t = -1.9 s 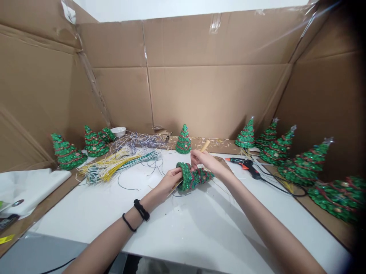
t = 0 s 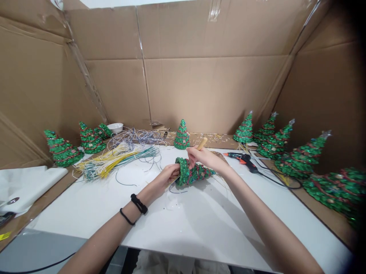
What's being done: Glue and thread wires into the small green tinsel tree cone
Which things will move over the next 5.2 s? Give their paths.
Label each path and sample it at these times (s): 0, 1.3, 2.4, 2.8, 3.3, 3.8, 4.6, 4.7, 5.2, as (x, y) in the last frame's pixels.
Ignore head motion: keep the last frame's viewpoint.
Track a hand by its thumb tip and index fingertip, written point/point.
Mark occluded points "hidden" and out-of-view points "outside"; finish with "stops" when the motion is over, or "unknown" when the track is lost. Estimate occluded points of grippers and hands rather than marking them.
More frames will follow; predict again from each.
left hand: (184, 167)/(178, 174) (183, 165)/(187, 171) (183, 165)/(183, 174) (183, 165)/(178, 173) (183, 165)/(176, 173) (183, 164)/(175, 173) (173, 159)/(165, 166) (161, 153)/(156, 161) (138, 144)/(137, 155)

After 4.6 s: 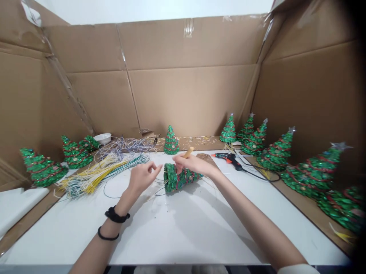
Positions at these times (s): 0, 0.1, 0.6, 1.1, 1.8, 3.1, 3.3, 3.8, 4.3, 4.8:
small green tinsel tree cone: (180, 178) (182, 177) (185, 177) (186, 178) (185, 179) stops
wooden-handled hook tool: (188, 155) (188, 154) (188, 154) (187, 155) (187, 158) (196, 158) (190, 160) (192, 159) (194, 154) (246, 127)
pale yellow wire strand: hidden hidden hidden hidden hidden hidden hidden hidden (211, 176) (208, 150)
left hand: (162, 166)/(155, 173) (150, 160)/(145, 169) (126, 154)/(125, 165) (141, 157)/(145, 163) (160, 169)/(158, 173) (108, 155)/(115, 169) (111, 155)/(118, 169) (117, 156)/(123, 169) (122, 157)/(126, 170) (178, 150)/(182, 150)
right hand: (174, 158)/(181, 167) (174, 159)/(181, 168) (173, 159)/(181, 168) (172, 160)/(180, 170) (174, 163)/(180, 173) (200, 160)/(196, 162) (194, 162)/(191, 163) (195, 161)/(193, 161) (191, 156)/(193, 158) (217, 114)/(215, 117)

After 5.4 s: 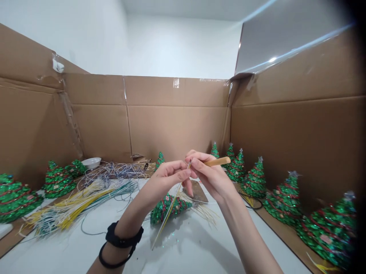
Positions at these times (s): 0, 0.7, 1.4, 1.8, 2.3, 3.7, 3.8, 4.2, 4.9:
wooden-handled hook tool: (216, 162) (227, 169) (234, 174) (230, 173) (251, 160) (191, 172) (191, 180) (177, 202) (175, 207)
pale yellow wire strand: (171, 207) (178, 185) (195, 163) (195, 163) (198, 155) (174, 166) (174, 173) (158, 207) hidden
left hand: (193, 170)/(195, 180) (182, 159)/(196, 177) (194, 165)/(200, 162) (191, 165)/(193, 173) (168, 164)/(167, 170) (172, 157)/(172, 177) (168, 164)/(166, 188) (146, 220)/(149, 231) (155, 209)/(158, 213)
right hand: (190, 160)/(187, 165) (196, 156)/(199, 161) (202, 153)/(195, 142) (201, 152)/(196, 142) (234, 140)/(244, 118) (178, 165)/(180, 171) (180, 172)/(179, 177) (178, 205)/(171, 206) (175, 208)/(172, 209)

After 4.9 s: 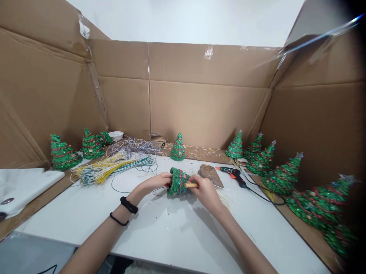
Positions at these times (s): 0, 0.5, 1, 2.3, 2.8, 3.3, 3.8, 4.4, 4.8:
wooden-handled hook tool: (192, 185) (188, 188) (191, 184) (188, 188) (197, 181) (206, 183) (194, 194) (197, 184) (192, 187)
left hand: (173, 183)/(175, 186) (178, 184)/(182, 186) (181, 183)/(183, 185) (178, 184)/(180, 187) (175, 184)/(176, 186) (177, 174)/(181, 183) (177, 179)/(180, 185) (180, 176)/(183, 187) (182, 176)/(187, 181)
right hand: (192, 186)/(189, 186) (191, 185)/(188, 184) (194, 186)/(189, 185) (191, 184)/(188, 186) (193, 178)/(193, 186) (192, 176)/(195, 187) (185, 181)/(186, 190) (197, 174)/(192, 183) (185, 177)/(189, 189)

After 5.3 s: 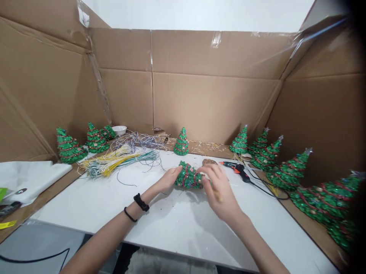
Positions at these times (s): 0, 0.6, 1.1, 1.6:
small green tinsel tree cone: (189, 177) (184, 170) (185, 171) (185, 176)
wooden-handled hook tool: (216, 194) (205, 188) (198, 185) (202, 183)
left hand: (183, 165)/(186, 175) (176, 160)/(175, 169) (178, 163)/(179, 171) (182, 167)/(182, 175)
right hand: (203, 179)/(195, 176) (188, 194)/(187, 195) (197, 180)/(192, 181) (196, 174)/(193, 176)

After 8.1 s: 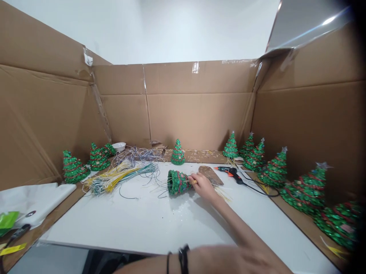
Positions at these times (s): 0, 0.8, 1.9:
wooden-handled hook tool: (194, 182) (190, 185) (201, 178)
left hand: (239, 220)/(231, 224) (172, 178)/(173, 183) (168, 180)/(169, 184)
right hand: (190, 178)/(190, 183) (187, 180)/(187, 183) (197, 177)/(199, 185)

